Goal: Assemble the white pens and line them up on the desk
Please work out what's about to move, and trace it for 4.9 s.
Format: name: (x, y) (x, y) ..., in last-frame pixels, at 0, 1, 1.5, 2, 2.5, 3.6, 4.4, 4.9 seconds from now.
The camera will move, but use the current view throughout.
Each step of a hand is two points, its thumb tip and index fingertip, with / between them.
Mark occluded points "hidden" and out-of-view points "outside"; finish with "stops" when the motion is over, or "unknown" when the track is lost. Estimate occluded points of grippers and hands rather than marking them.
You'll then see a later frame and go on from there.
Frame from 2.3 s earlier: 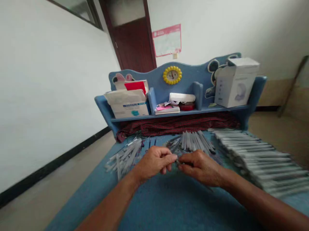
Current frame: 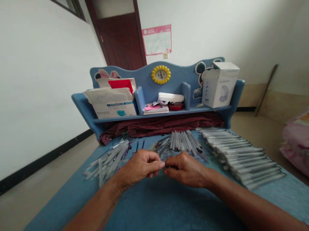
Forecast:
translucent white pen: (170, 167) (185, 193) (182, 195) (188, 187) (203, 142) (204, 139) (181, 140) (181, 140)
left hand: (167, 164)/(160, 172) (160, 175)/(159, 175) (162, 168)/(154, 174) (167, 167)/(162, 169) (179, 138)/(178, 141) (172, 145)/(174, 146) (163, 152)/(164, 150) (163, 152)/(164, 150)
right hand: (167, 172)/(169, 179) (163, 171)/(159, 188) (166, 174)/(158, 189) (169, 170)/(164, 182) (198, 126)/(192, 132) (199, 121)/(195, 125) (193, 131)/(194, 130) (192, 131)/(193, 131)

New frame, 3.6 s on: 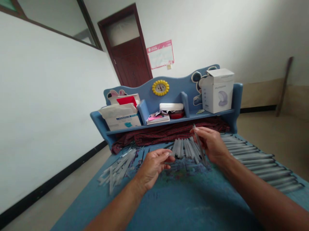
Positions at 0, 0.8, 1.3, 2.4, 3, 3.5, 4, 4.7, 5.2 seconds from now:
translucent white pen: (200, 146) (178, 148) (178, 148) (178, 152) (174, 150) (183, 166) (259, 168) hidden hidden
left hand: (170, 153)/(173, 153) (162, 159)/(163, 158) (162, 159)/(163, 157) (162, 158)/(162, 161) (162, 156)/(162, 157) (172, 164)/(173, 169) (184, 183)/(185, 191) (181, 180)/(182, 188) (162, 162)/(163, 164)
right hand: (194, 130)/(191, 133) (188, 139)/(189, 138) (187, 140)/(189, 139) (179, 149)/(181, 148) (177, 146)/(179, 147) (193, 167)/(192, 169) (266, 164)/(260, 166) (270, 163)/(263, 163) (187, 167)/(188, 171)

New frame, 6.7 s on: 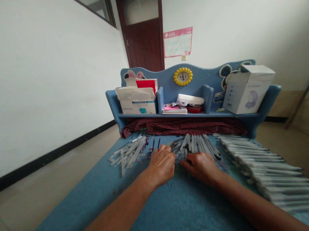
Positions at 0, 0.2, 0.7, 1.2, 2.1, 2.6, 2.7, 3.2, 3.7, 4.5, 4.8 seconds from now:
translucent white pen barrel: (186, 153) (184, 154) (197, 171) (194, 146) (197, 140) (191, 143) (185, 143) (172, 132) (178, 138) (186, 148) (186, 150)
thin black ink refill: hidden hidden hidden (163, 131) (168, 139) (168, 139) (162, 137) hidden hidden hidden hidden
left hand: (173, 164)/(173, 164) (175, 161)/(176, 163) (172, 154)/(174, 156) (172, 142)/(170, 139) (175, 141)/(171, 139) (182, 141)/(182, 139) (180, 140)/(183, 139) (177, 144)/(178, 148) (176, 146)/(176, 145) (183, 154)/(186, 155) (183, 155)/(186, 156)
right hand: (183, 161)/(189, 165) (183, 160)/(188, 161) (190, 162)/(196, 168) (194, 148)/(195, 146) (199, 141)/(199, 140) (194, 145)/(191, 148) (193, 145)/(186, 155) (195, 150)/(193, 151) (189, 153)/(189, 155) (194, 149)/(190, 146) (195, 148)/(191, 146)

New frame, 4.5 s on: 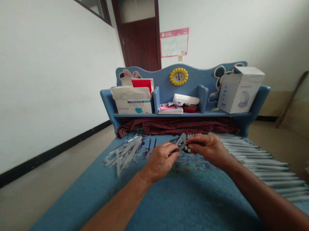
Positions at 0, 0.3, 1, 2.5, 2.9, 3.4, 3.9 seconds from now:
translucent white pen barrel: (182, 148) (182, 149) (182, 154) (184, 159) (185, 157) (185, 160) (185, 163)
left hand: (178, 153)/(181, 154) (179, 155)/(181, 155) (178, 160)/(182, 162) (179, 166)/(180, 167) (179, 166)/(180, 167) (180, 167)/(180, 167) (181, 169)/(181, 169)
right hand: (189, 148)/(185, 145) (190, 147)/(186, 145) (190, 152)/(185, 153) (186, 154)/(191, 162) (188, 150)/(194, 164) (186, 156)/(190, 163) (185, 156)/(197, 168)

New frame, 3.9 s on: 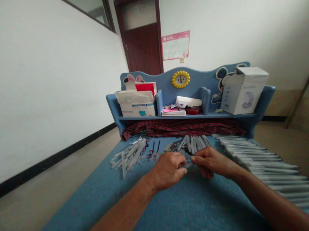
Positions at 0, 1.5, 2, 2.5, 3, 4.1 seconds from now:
translucent white pen barrel: (189, 165) (179, 157) (179, 153) (177, 152) (176, 150) (178, 153)
left hand: (184, 171)/(185, 171) (140, 160)/(143, 160) (157, 153)/(156, 152) (159, 143)/(156, 142) (161, 144)/(158, 144) (167, 144)/(162, 147)
right hand: (189, 158)/(201, 170) (191, 159)/(196, 167) (191, 156)/(195, 165) (188, 157)/(190, 167) stops

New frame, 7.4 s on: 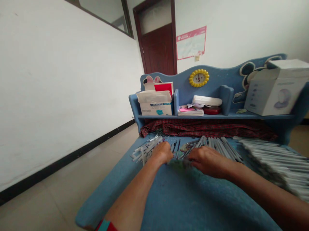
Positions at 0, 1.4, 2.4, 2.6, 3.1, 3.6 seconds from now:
thin black ink refill: hidden (185, 142) (179, 150) (178, 147) (177, 141) hidden
left hand: (170, 155)/(171, 156) (170, 139)/(169, 139) (172, 138)/(170, 139) (171, 137)/(170, 138) (166, 136)/(165, 136) (167, 136)/(166, 136)
right hand: (194, 163)/(193, 165) (186, 144)/(184, 146) (181, 152)/(175, 153) (179, 149)/(174, 151) (176, 143)/(174, 141) (174, 144)/(177, 142)

